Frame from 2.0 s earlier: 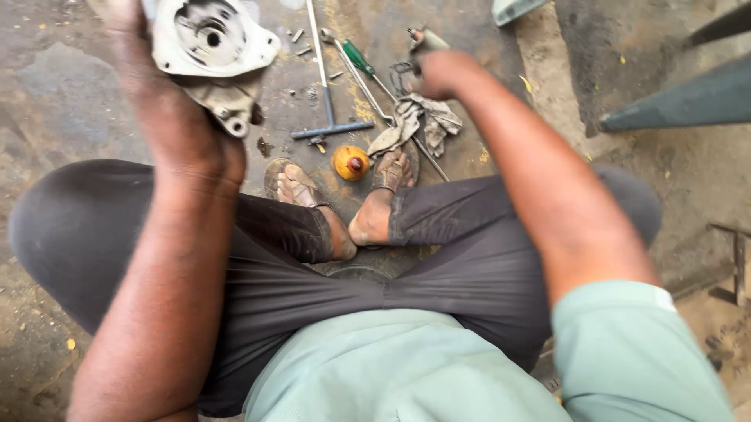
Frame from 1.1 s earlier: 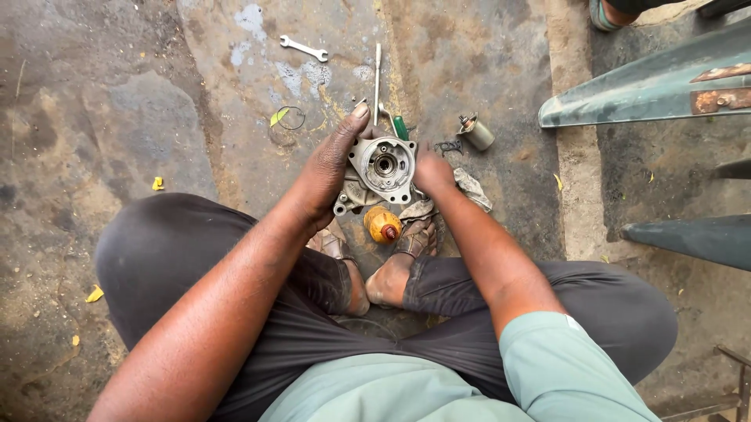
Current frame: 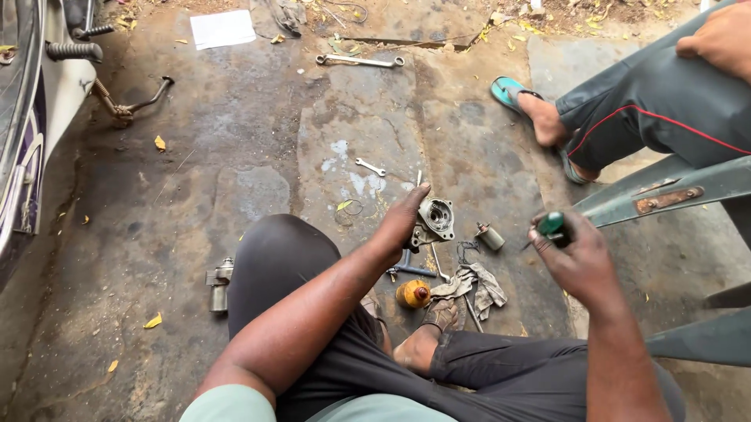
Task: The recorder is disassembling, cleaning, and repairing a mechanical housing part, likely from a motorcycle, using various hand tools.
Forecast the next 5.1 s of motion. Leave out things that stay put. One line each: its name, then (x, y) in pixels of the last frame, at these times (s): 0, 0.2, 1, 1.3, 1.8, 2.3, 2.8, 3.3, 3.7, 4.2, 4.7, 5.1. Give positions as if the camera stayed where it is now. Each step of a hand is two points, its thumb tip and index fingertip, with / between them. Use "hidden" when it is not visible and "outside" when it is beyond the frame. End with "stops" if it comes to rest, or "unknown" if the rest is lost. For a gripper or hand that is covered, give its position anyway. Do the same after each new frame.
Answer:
silver metal housing: (433, 222) (438, 221) (445, 241) (446, 241) (447, 240) (445, 240) (441, 240) stops
green-handled screwdriver: (542, 231) (529, 236) (504, 257) (500, 258) (502, 259) (496, 259) (500, 254) (511, 255) (503, 254) (498, 255) (490, 258) (488, 259)
left hand: (424, 186)/(429, 194) (430, 185)/(438, 207) (447, 204)/(446, 221) (445, 203)/(444, 221) (446, 202)/(448, 216) (445, 204)/(445, 219) (440, 205)/(436, 224) (436, 208)/(426, 218) stops
right hand: (533, 234)/(538, 220) (524, 242)/(552, 209) (516, 271)/(577, 267) (515, 272)/(579, 266) (522, 272)/(589, 266) (507, 280)/(581, 272) (520, 287)/(553, 257) (501, 281)/(540, 242) (503, 274)/(534, 235) (497, 275)/(532, 238) (500, 276)/(522, 248) (493, 277)/(529, 238)

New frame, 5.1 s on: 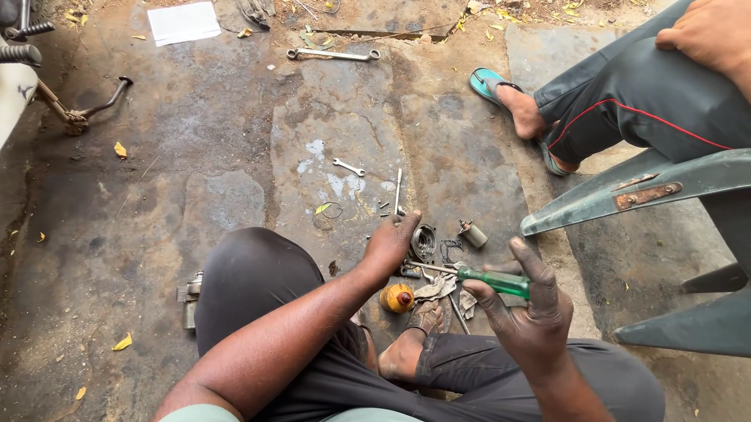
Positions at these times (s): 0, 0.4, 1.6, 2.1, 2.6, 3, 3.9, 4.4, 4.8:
silver metal housing: (422, 245) (424, 248) (382, 194) (387, 193) (388, 190) (361, 194) (429, 256) (439, 260) (432, 264)
green-handled screwdriver: (465, 273) (468, 277) (431, 269) (412, 270) (416, 275) (473, 262) (474, 250) (482, 253) (478, 262)
left hand: (417, 214)/(409, 226) (419, 215)/(409, 226) (402, 193)/(378, 189) (405, 190)/(380, 191) (407, 187)/(381, 181) (349, 159)/(372, 166) (445, 282)/(436, 239) (452, 292)/(452, 231) (448, 284)/(442, 243)
right hand: (475, 288)/(508, 248) (473, 292)/(503, 255) (443, 291)/(440, 263) (422, 291)/(412, 267) (413, 292)/(416, 269) (457, 270)/(455, 251) (445, 273)/(448, 242) (451, 277)/(453, 244) (449, 282)/(456, 240)

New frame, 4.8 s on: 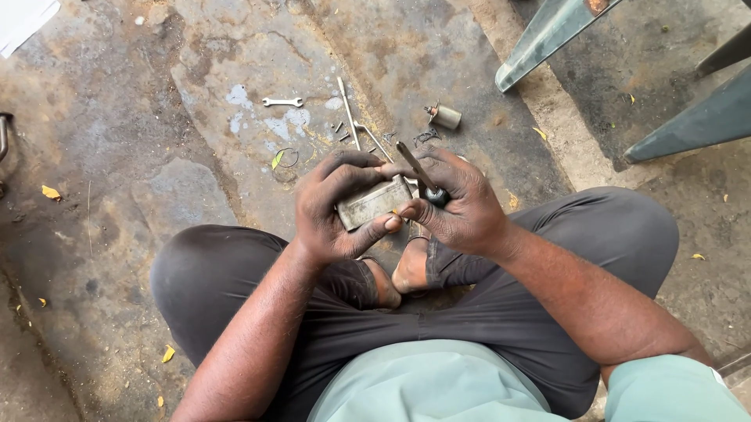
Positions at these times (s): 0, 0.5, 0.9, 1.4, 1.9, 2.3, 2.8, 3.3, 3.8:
silver metal housing: (374, 203) (379, 185) (356, 169) (275, 145) (284, 142) (296, 142) (303, 139) (294, 134) (294, 135)
green-handled screwdriver: (424, 177) (434, 159) (430, 116) (366, 217) (361, 211) (364, 208) (364, 208) (366, 214) (361, 213)
left hand: (400, 216)/(378, 173) (382, 190)/(369, 140) (338, 145)/(368, 148) (236, 134)/(268, 121) (238, 134)/(274, 127) (243, 133)/(282, 128) (244, 131)/(285, 126) (238, 129)/(280, 123) (239, 126)/(273, 119)
right hand: (399, 214)/(391, 162) (403, 200)/(396, 170) (405, 161)/(411, 129) (385, 235)/(364, 206) (376, 232)/(363, 203) (378, 225)/(364, 198) stops

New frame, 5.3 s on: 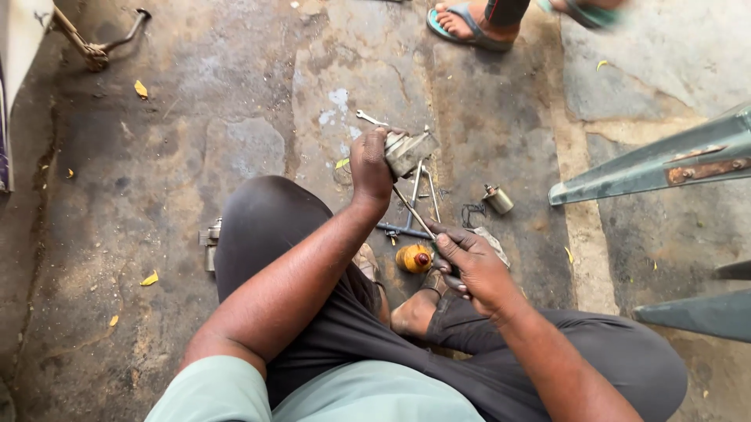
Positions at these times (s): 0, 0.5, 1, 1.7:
silver metal housing: (408, 152) (396, 148) (390, 150) (371, 128)
green-handled screwdriver: (432, 237) (419, 219) (409, 219) (479, 187)
left hand: (379, 129)/(404, 136) (368, 126)/(388, 126) (368, 127)/(383, 129) (342, 111)/(359, 114)
right hand: (439, 239)/(429, 223) (423, 240)/(419, 214) (412, 240)/(409, 217) (476, 202)/(479, 194)

